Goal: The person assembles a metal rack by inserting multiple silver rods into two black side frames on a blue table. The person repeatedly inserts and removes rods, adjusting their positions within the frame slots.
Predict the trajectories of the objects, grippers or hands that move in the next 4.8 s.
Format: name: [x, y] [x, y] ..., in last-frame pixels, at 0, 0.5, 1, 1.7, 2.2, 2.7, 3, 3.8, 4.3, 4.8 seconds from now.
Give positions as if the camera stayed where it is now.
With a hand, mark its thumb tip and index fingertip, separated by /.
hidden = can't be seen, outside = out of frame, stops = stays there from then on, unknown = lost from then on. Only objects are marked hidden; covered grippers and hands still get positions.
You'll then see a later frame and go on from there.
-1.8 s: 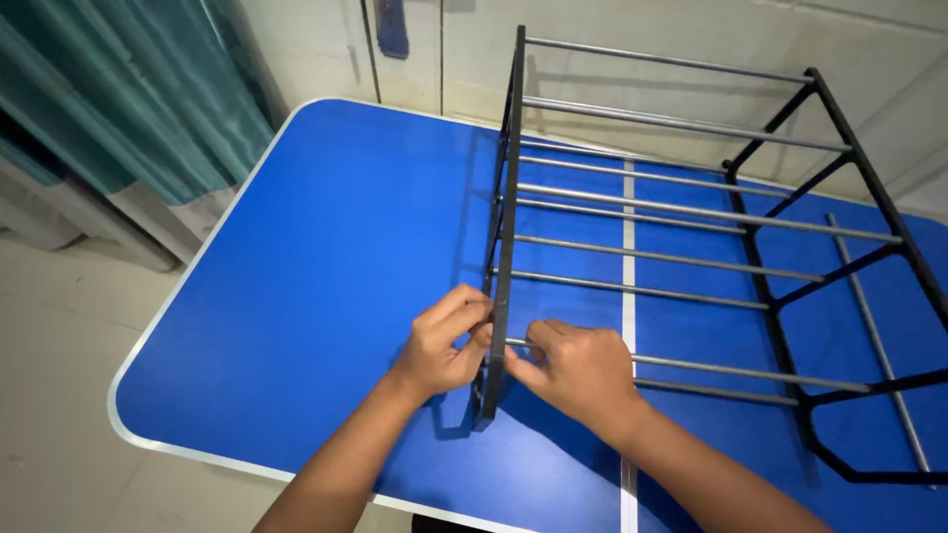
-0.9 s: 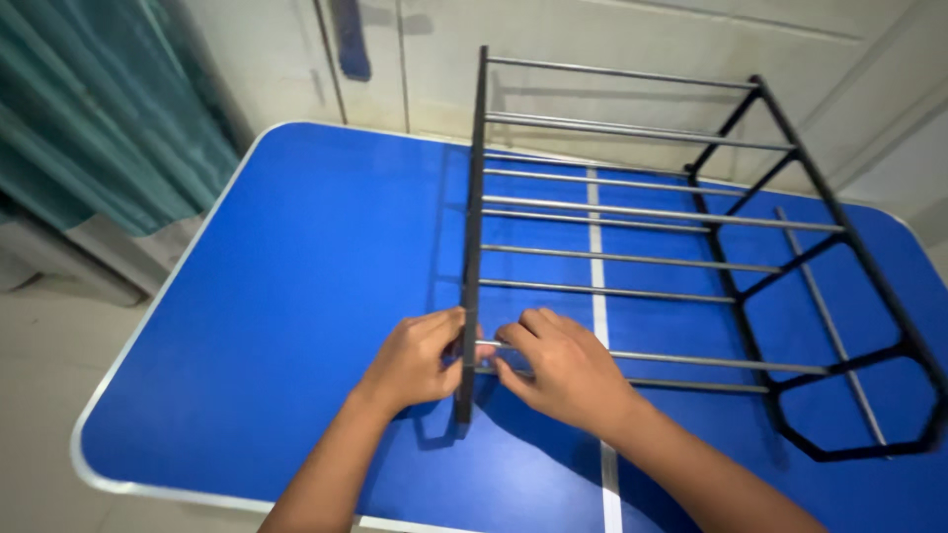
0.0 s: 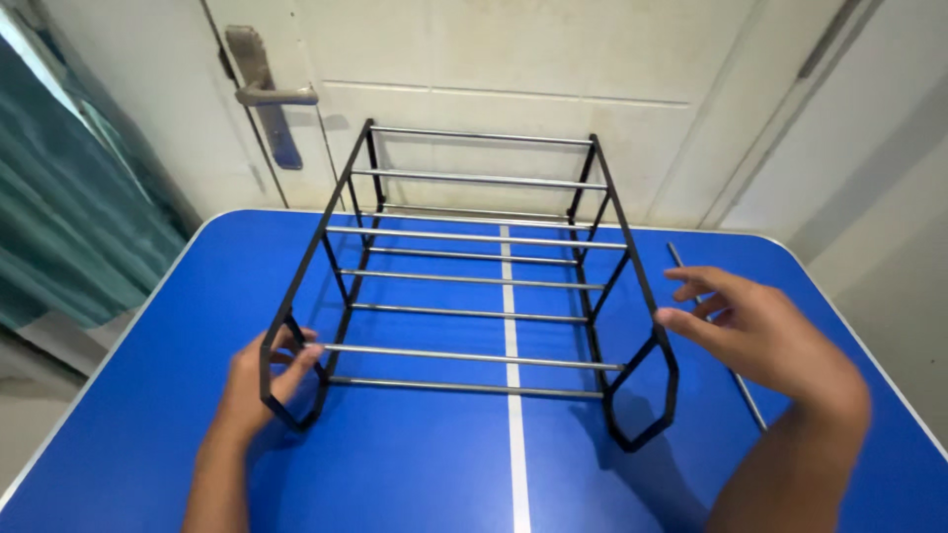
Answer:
silver metal rod: [462, 357] [462, 357] [443, 371] [435, 373] [461, 354] [306, 259] [490, 224] [580, 251] [516, 268] [598, 290]
left hand: [315, 348]/[309, 334] [451, 375]/[447, 364] [588, 398]/[586, 380] [573, 382]/[560, 386] [576, 361]/[578, 349] [347, 245]/[319, 248] [373, 203]/[367, 207] [496, 256]/[511, 246] [530, 275]/[541, 248] [606, 325]/[613, 292]
right hand: [660, 315]/[669, 278] [632, 321]/[637, 281] [636, 326]/[652, 320] [647, 328]/[650, 323] [642, 327]/[646, 326] [645, 293]/[653, 283] [644, 293]/[643, 242] [706, 247]/[654, 250] [655, 267]/[667, 230] [631, 262]/[633, 235]

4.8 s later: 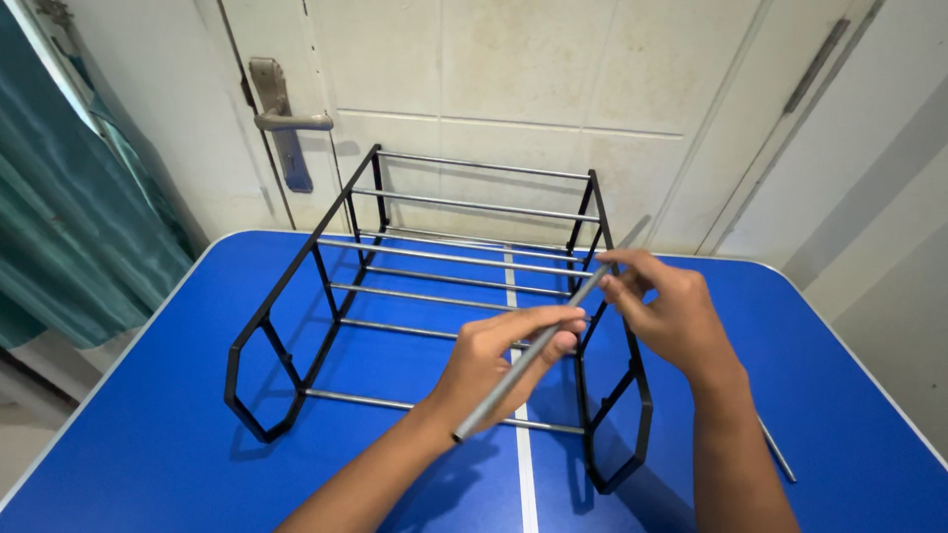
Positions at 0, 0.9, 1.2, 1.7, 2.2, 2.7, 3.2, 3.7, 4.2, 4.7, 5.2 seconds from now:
silver metal rod: [570, 308] [550, 290] [678, 242] [763, 312] [724, 349] [714, 356] [712, 351] [702, 355] stops
silver metal rod: [441, 410] [441, 410] [441, 410] [441, 410] [441, 410] [441, 410] [441, 410] [459, 402] [439, 413] stops
left hand: [570, 337]/[577, 307] [526, 303]/[544, 281] [540, 311]/[554, 290] [540, 394]/[538, 355] [520, 383]/[519, 346] [515, 400]/[513, 364] [499, 424]/[509, 382] [502, 413]/[508, 405] [465, 386]/[466, 366] [365, 280]/[360, 243] [352, 273]/[350, 241]
right hand: [603, 283]/[605, 258] [600, 282]/[606, 251] [667, 251]/[673, 245] [757, 306]/[760, 301] [722, 353]/[732, 352] [704, 361]/[724, 363] [700, 334]/[718, 334] [616, 331]/[635, 285] [652, 324]/[662, 290] [654, 326]/[675, 300] [648, 337]/[658, 303]

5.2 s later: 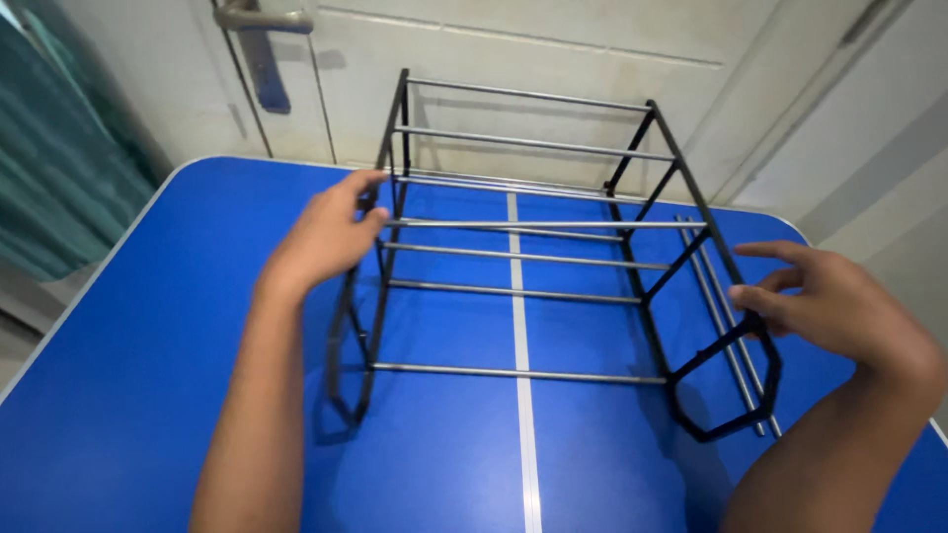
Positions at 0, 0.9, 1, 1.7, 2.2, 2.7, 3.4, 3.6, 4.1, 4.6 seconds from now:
black-framed metal rack: [530, 252] [502, 266] [503, 266] [515, 269] [534, 266] stops
silver metal rod: [545, 225] [526, 246] [527, 251] [502, 233] [541, 221] [387, 179] [705, 251] [686, 265] [690, 286] [670, 274]
left hand: [391, 210]/[382, 168] [565, 277]/[590, 247] [564, 265]/[579, 245] [551, 241]/[561, 233] [549, 225]/[541, 209] [398, 181]/[374, 159] [572, 250]/[597, 237] [640, 340]/[677, 287] [683, 399]/[712, 293] [523, 210]/[576, 182]
right hand: [735, 294]/[740, 254] [690, 287]/[703, 273] [691, 289]/[706, 274] [717, 266]/[725, 226] [731, 257]/[734, 227] [734, 251]/[749, 214] [789, 253]/[732, 239] [784, 199]/[728, 206] [767, 204]/[714, 225] [697, 315]/[646, 274]

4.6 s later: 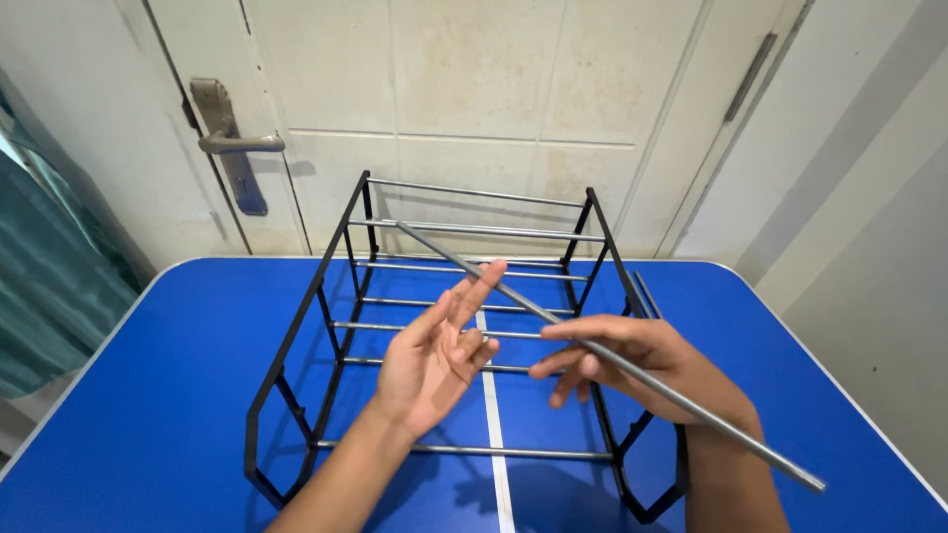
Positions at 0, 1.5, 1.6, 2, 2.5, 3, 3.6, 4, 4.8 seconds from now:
black-framed metal rack: [471, 333] [471, 333] [471, 333] [471, 333] [471, 333] [471, 333] [500, 334] [497, 332] [488, 335]
silver metal rod: [570, 332] [716, 351] [709, 361] [684, 361] [678, 344] [684, 360] stops
silver metal rod: [465, 450] [465, 450] [465, 450] [465, 450] [465, 450] [465, 450] [493, 442] stops
left hand: [445, 291]/[489, 265] [511, 348]/[531, 347] [512, 347]/[529, 348] [508, 343]/[526, 348] [486, 320]/[504, 321] [235, 297]/[250, 290] [352, 439]/[363, 429] [371, 453]/[372, 442] [364, 451]/[362, 439]
right hand: [586, 363]/[550, 333] [702, 342]/[706, 339] [695, 352]/[699, 348] [675, 348]/[689, 354] [669, 346]/[694, 334] [660, 418]/[669, 365] [401, 455]/[394, 428] [389, 464]/[393, 447] [381, 459]/[390, 452]

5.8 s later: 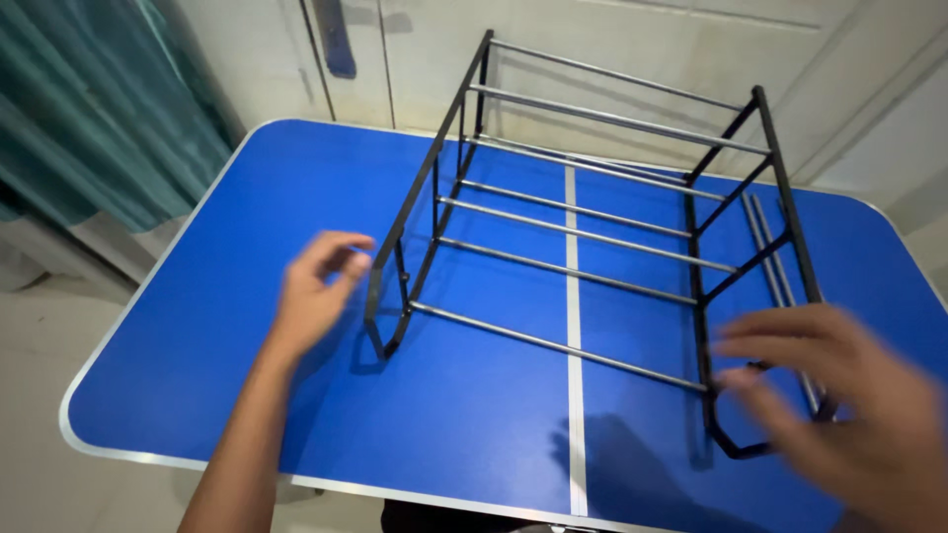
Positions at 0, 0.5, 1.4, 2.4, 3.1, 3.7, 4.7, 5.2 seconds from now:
black-framed metal rack: [581, 237] [581, 237] [567, 245] [614, 233] stops
silver metal rod: [555, 346] [555, 346] [540, 351] [564, 137] [732, 114] [738, 115] [805, 263] [912, 184]
left hand: [369, 255]/[369, 243] [577, 391]/[590, 371] [636, 391]/[626, 386] [388, 79]/[402, 83] [494, 76]/[393, 50] [457, 78]/[411, 69] [686, 331]/[674, 373] [749, 292]/[705, 252]
right hand: [746, 386]/[749, 355] [735, 346]/[723, 323] [696, 366]/[695, 354] outside outside outside outside outside/[900, 149]

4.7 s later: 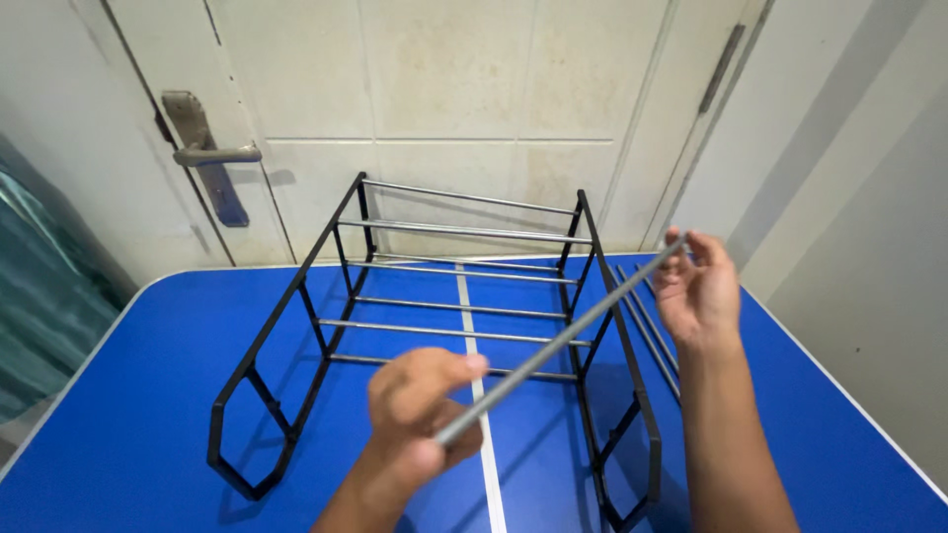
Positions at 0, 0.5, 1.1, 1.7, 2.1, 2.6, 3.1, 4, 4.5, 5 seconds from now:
silver metal rod: [578, 326] [607, 264] [631, 285] [682, 240] [751, 233] [697, 324] [674, 334] [674, 350] [672, 359] [672, 359]
left hand: [472, 396]/[441, 428] [525, 357]/[485, 335] [547, 443]/[527, 361] [527, 385]/[515, 347] [534, 363]/[516, 351] [524, 324]/[514, 333] [545, 344]/[526, 350] [531, 341]/[523, 339] [295, 301]/[292, 284] [324, 370]/[301, 322]
right hand: [697, 230]/[691, 232] [661, 223]/[633, 235] [666, 228]/[639, 259] [660, 262]/[715, 180] [721, 233]/[717, 204] [690, 332]/[688, 307] [670, 341]/[659, 328] [661, 354]/[672, 336] [604, 357]/[607, 326] [605, 349]/[598, 340]

